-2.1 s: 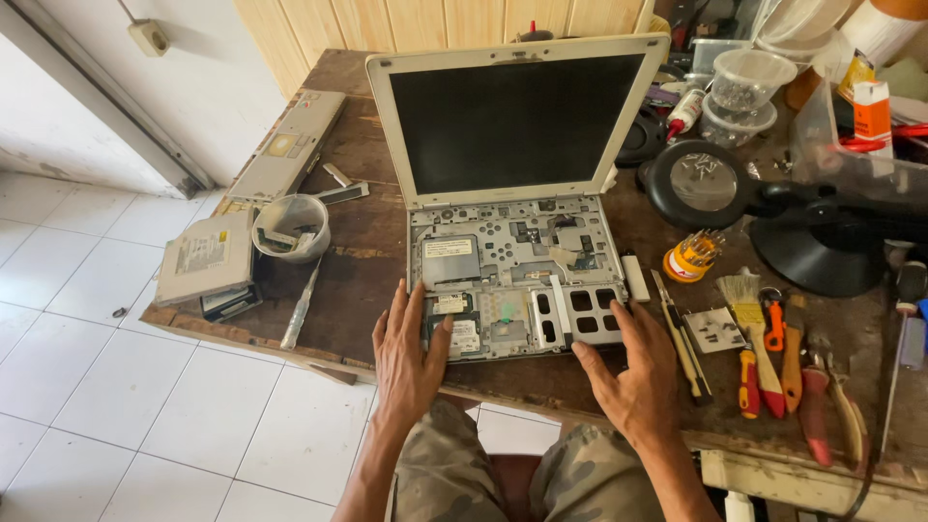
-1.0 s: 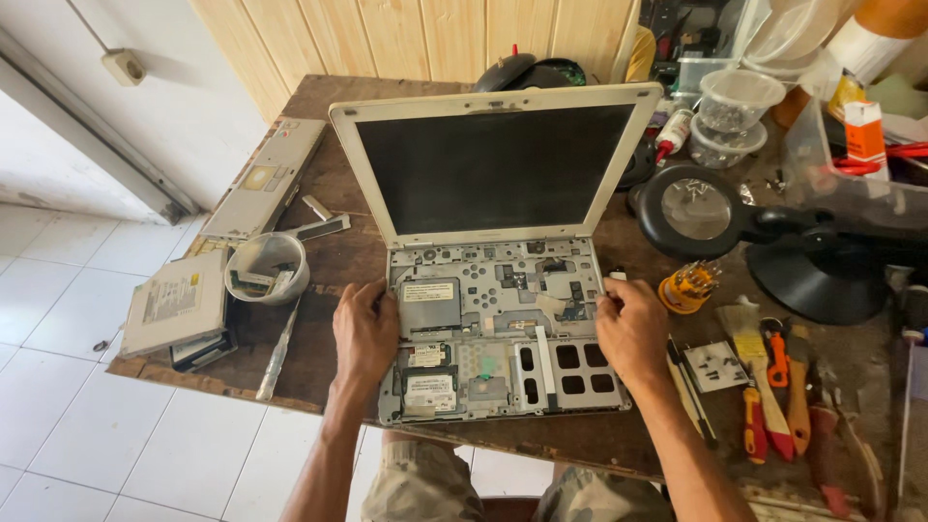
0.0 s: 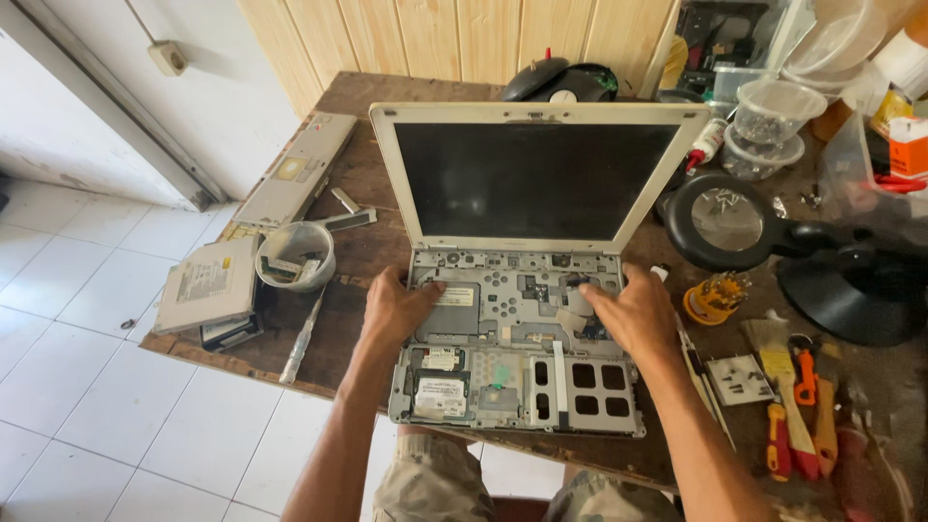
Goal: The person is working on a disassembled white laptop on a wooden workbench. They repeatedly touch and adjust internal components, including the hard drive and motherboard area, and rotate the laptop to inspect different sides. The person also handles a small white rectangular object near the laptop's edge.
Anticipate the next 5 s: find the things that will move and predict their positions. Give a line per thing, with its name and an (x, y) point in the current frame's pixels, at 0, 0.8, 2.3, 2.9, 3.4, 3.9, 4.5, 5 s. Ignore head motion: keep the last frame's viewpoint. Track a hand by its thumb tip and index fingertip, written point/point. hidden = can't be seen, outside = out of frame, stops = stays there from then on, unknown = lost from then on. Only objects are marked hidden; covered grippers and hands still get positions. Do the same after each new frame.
small white rectangular piece: (657, 274) (669, 289) (666, 297) stops
left hand: (446, 292)/(425, 284) (452, 308)/(413, 279) (592, 443)/(558, 340) (593, 449)/(561, 332) (596, 448)/(560, 332) (574, 449)/(544, 339) (571, 447)/(546, 332) (563, 441)/(538, 357)
right hand: (584, 286)/(625, 270) (573, 278)/(609, 271) (611, 330)/(630, 315) (619, 328)/(621, 327) (621, 332)/(622, 331) (626, 344)/(630, 329) (634, 357)/(634, 333) (635, 364)/(633, 343)

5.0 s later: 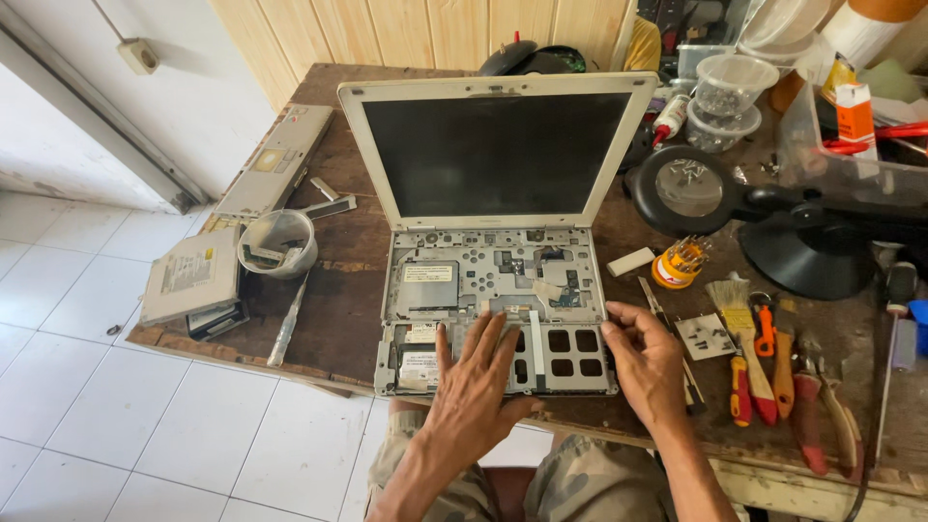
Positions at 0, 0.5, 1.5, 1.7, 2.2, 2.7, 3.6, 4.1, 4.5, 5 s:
disassembled white laptop: (493, 232) (492, 232) (494, 232) (495, 232) (496, 233) (495, 224) (494, 205) stops
left hand: (542, 402)/(516, 325) (549, 366)/(529, 317) (538, 392)/(544, 378) (538, 391)/(545, 379) (513, 395)/(510, 355) (511, 376)/(515, 346) (520, 307)/(529, 290) (533, 296)/(534, 279) stops
right hand: (607, 326)/(605, 307) (604, 329)/(604, 306) (604, 328)/(605, 308) (605, 328)/(605, 309) (595, 356)/(603, 324) (600, 348)/(599, 326) (592, 301)/(597, 267) (574, 287)/(567, 283) (572, 281)/(575, 289) (581, 288)/(586, 291)

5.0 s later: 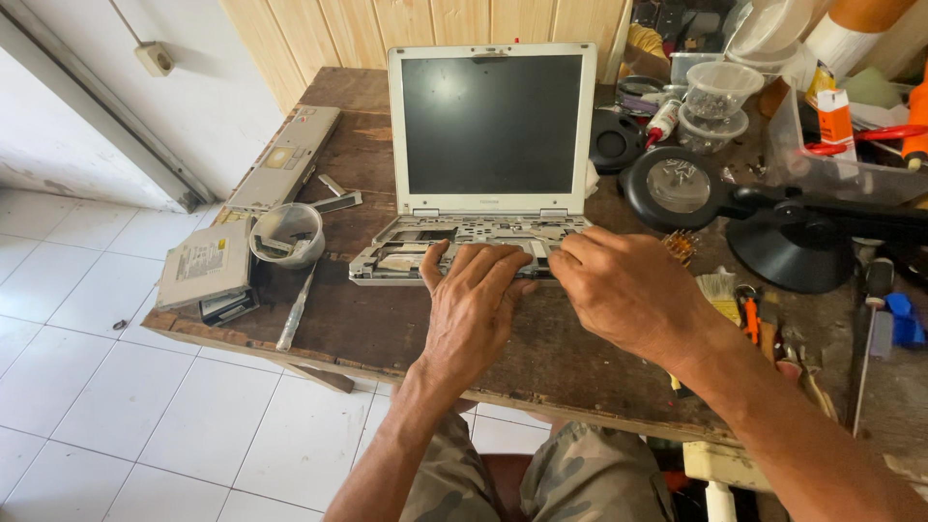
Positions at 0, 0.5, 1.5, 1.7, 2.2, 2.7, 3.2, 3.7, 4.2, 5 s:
disassembled white laptop: (489, 194) (489, 192) (488, 192) (487, 193) (488, 194) (493, 211) (492, 223) stops
white ribbon cable: (538, 249) (538, 249) (538, 249) (538, 249) (538, 249) (538, 249) (538, 249) (538, 249) (529, 324) (530, 320)
left hand: (532, 282)/(531, 262) (538, 294)/(530, 258) (524, 295)/(524, 264) (524, 292)/(523, 268) (522, 302)/(527, 272) (511, 347)/(523, 330) (508, 381)/(521, 345) (515, 381)/(531, 355) (527, 363)/(531, 336) (529, 344)/(515, 325)
right hand: (573, 276)/(578, 278) (573, 269)/(574, 273) (547, 265)/(557, 279) (543, 275)/(547, 284) (561, 241)/(547, 236) (553, 348)/(539, 312) (546, 386)/(534, 352) (544, 396)/(543, 349) (556, 386)/(552, 340) (537, 368)/(543, 317)

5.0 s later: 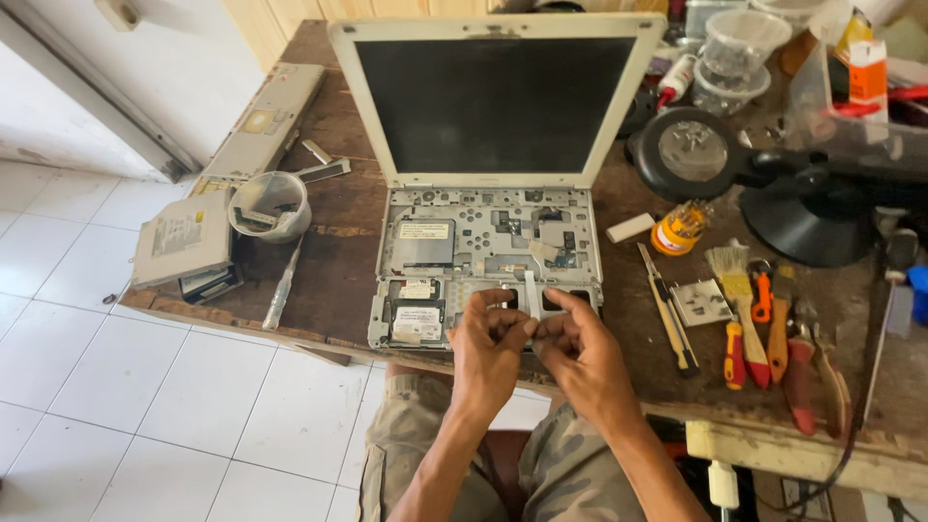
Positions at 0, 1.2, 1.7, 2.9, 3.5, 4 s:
white ribbon cable: (532, 297) (513, 226) (470, 267) stops
left hand: (530, 321)/(515, 301) (564, 322)/(540, 275) (476, 340)/(476, 295) (404, 300)/(399, 276) (411, 295)/(406, 275) (409, 290)/(403, 275)
right hand: (538, 346)/(544, 292) (544, 226)/(566, 183) (541, 308)/(539, 261) (407, 330)/(439, 273) (405, 332)/(440, 271) (414, 300)/(446, 272)

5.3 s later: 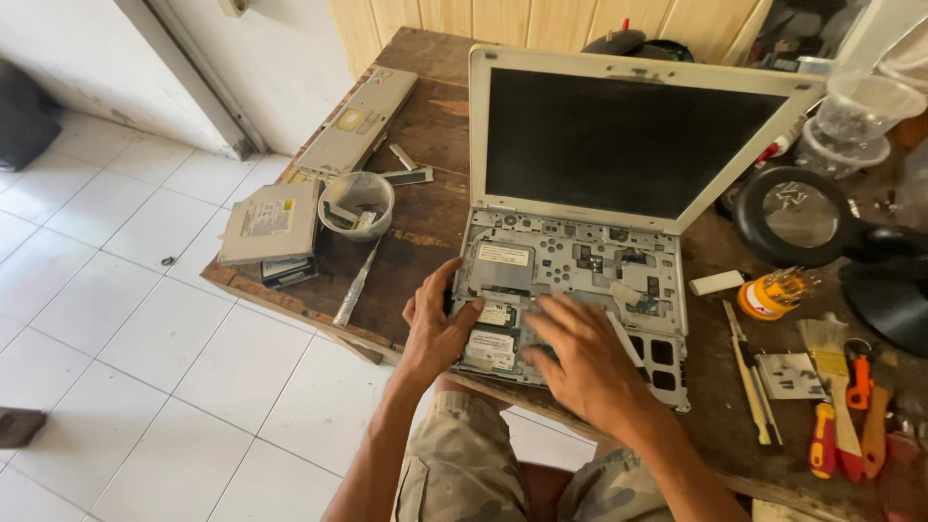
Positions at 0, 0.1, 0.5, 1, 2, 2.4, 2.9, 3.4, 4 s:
left hand: (483, 305)/(458, 263) (473, 294)/(458, 261) (473, 276)/(468, 264) (474, 287)/(465, 264) (472, 387)/(453, 342) (492, 371)/(455, 356) (492, 377)/(454, 355) (479, 381)/(453, 362) (478, 381)/(453, 374)
right hand: (527, 352)/(523, 319) (540, 387)/(533, 336) (667, 363)/(696, 327) (666, 384)/(701, 333) (637, 417)/(691, 355) stops

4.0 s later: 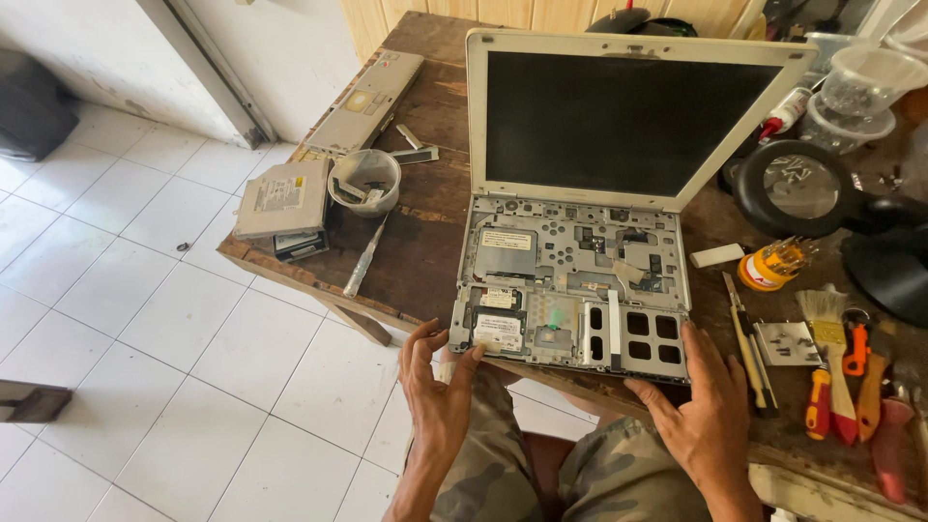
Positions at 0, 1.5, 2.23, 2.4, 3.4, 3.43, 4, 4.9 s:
left hand: (479, 350)/(455, 344) (493, 334)/(443, 306) (559, 326)/(560, 282) (558, 328)/(563, 286) (523, 367)/(530, 327) (524, 369)/(529, 329) (526, 365)/(472, 313) (486, 362)/(455, 333)

